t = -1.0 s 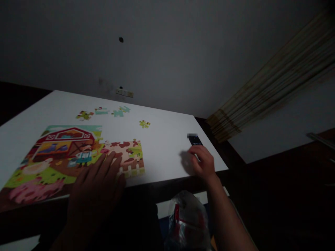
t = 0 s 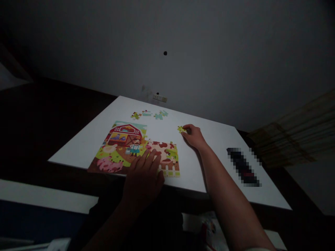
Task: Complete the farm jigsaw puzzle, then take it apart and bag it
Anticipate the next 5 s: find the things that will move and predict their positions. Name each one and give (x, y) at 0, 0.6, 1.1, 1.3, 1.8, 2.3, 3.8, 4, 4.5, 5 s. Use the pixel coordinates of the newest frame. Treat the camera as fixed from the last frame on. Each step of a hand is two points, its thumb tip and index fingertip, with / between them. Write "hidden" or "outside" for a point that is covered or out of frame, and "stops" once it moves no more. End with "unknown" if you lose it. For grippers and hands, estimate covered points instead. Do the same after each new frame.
yellow-green puzzle piece: (181, 129) (181, 131) (153, 134) (148, 131) (152, 129) (157, 129) (165, 130) (162, 129) (154, 129) (139, 131)
green puzzle piece with dark spots: (171, 153) (171, 153) (171, 153) (171, 153) (171, 153) (171, 153) hidden (143, 94) (137, 111) (138, 115)
right hand: (182, 132)/(183, 128) (179, 134)/(181, 129) (157, 134)/(155, 127) (153, 131)/(151, 125) (157, 130)/(159, 126) (161, 131)/(160, 126) (167, 128)/(165, 124) (165, 128)/(164, 125) (159, 128)/(160, 125) (150, 134)/(146, 130)

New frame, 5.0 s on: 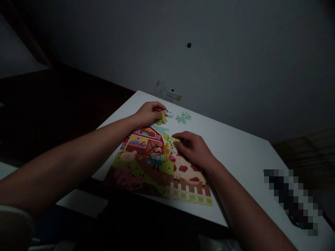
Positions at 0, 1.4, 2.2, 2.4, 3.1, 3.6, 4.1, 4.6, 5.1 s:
green puzzle piece with dark spots: (162, 116) (177, 133) (185, 134) (184, 136) (185, 143) stops
light blue puzzle piece: (181, 119) (181, 119) (181, 119) (181, 119) (181, 119) (181, 119) (181, 119) (181, 119) (190, 130)
left hand: (166, 117)/(168, 111) (178, 122)/(178, 121) (171, 125)/(171, 125) (170, 125)/(171, 125) (169, 126)/(171, 125) (168, 123)/(170, 121) (166, 125)/(171, 123) (164, 123)/(166, 116) (161, 121)/(165, 117)
right hand: (178, 143)/(173, 137) (188, 135)/(186, 126) (191, 138)/(188, 128) (192, 136)/(187, 131) (194, 148)/(189, 144) (192, 148)/(188, 140) (189, 151)/(184, 143) (190, 129)/(185, 121) (195, 138)/(192, 135)

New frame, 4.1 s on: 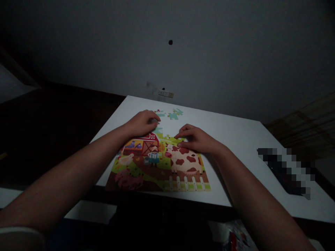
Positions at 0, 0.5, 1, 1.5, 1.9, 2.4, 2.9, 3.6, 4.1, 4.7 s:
green and red puzzle piece with sheep: hidden hidden hidden hidden (152, 119) (152, 119) (152, 119) (152, 119) (150, 119) (167, 123)
light blue puzzle piece: (173, 116) (173, 116) (182, 126) (184, 128) (187, 131) (183, 131) (180, 132) stops
left hand: (157, 125)/(162, 123) (155, 124)/(157, 116) (152, 122)/(156, 118) (151, 120)/(156, 113) (152, 120)/(156, 113) (151, 120)/(157, 115) (150, 121)/(157, 116) (151, 121)/(153, 113) (150, 122)/(150, 117) (164, 124)/(162, 121)
right hand: (182, 146)/(176, 139) (181, 124)/(175, 118) (187, 132)/(184, 130) (187, 133)/(185, 124) (188, 136)/(187, 128) (187, 131)/(185, 123) (184, 132)/(178, 127) (183, 133)/(176, 130) (183, 135)/(177, 131) (184, 131)/(180, 125)

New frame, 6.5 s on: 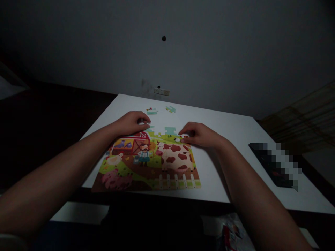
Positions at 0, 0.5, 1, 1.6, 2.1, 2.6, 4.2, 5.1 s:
light blue corner puzzle piece: (152, 111) (152, 111) (152, 111) (152, 111) (152, 111) (152, 111) (178, 122) (184, 126)
light blue and green puzzle piece: (171, 109) (171, 109) (166, 117) (160, 127) (156, 129) (159, 130) stops
left hand: (149, 126)/(150, 123) (147, 125)/(150, 124) (146, 125)/(149, 124) (147, 124)/(150, 123) (147, 124)/(150, 123) (149, 124)/(149, 117) (153, 130)/(155, 119) (154, 129)/(156, 119)
right hand: (184, 141)/(180, 135) (177, 118)/(175, 115) unknown

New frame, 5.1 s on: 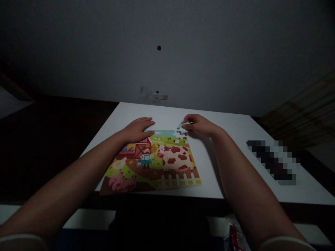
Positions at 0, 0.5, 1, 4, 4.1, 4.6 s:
light blue corner puzzle piece: (183, 128) (180, 132) (182, 135) hidden hidden hidden
small clear plastic bag: hidden hidden hidden hidden outside (106, 161)
left hand: (154, 133)/(156, 123) (154, 133)/(155, 123) (154, 133)/(156, 123) (198, 248)/(204, 199) outside (35, 196)/(51, 169)
right hand: (183, 126)/(183, 125) (180, 131)/(179, 130) (180, 134)/(180, 131) unknown

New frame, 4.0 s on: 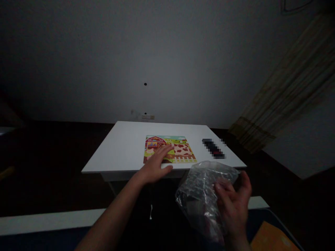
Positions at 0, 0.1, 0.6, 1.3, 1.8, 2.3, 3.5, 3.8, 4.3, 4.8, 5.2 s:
farm jigsaw puzzle: (167, 149) (167, 149) (167, 149) (181, 146) (180, 146) (180, 146) (176, 146) stops
small clear plastic bag: hidden (194, 182) (124, 144) (142, 142) (143, 140) (136, 140) stops
left hand: (174, 167)/(175, 148) (169, 189)/(169, 160) (113, 138)/(115, 132) (139, 140)/(139, 134) (146, 140)/(143, 131) (162, 166)/(164, 157) (168, 168)/(170, 156) (167, 169)/(170, 157) (167, 169)/(170, 159) (172, 167)/(173, 155) (182, 159)/(178, 148)

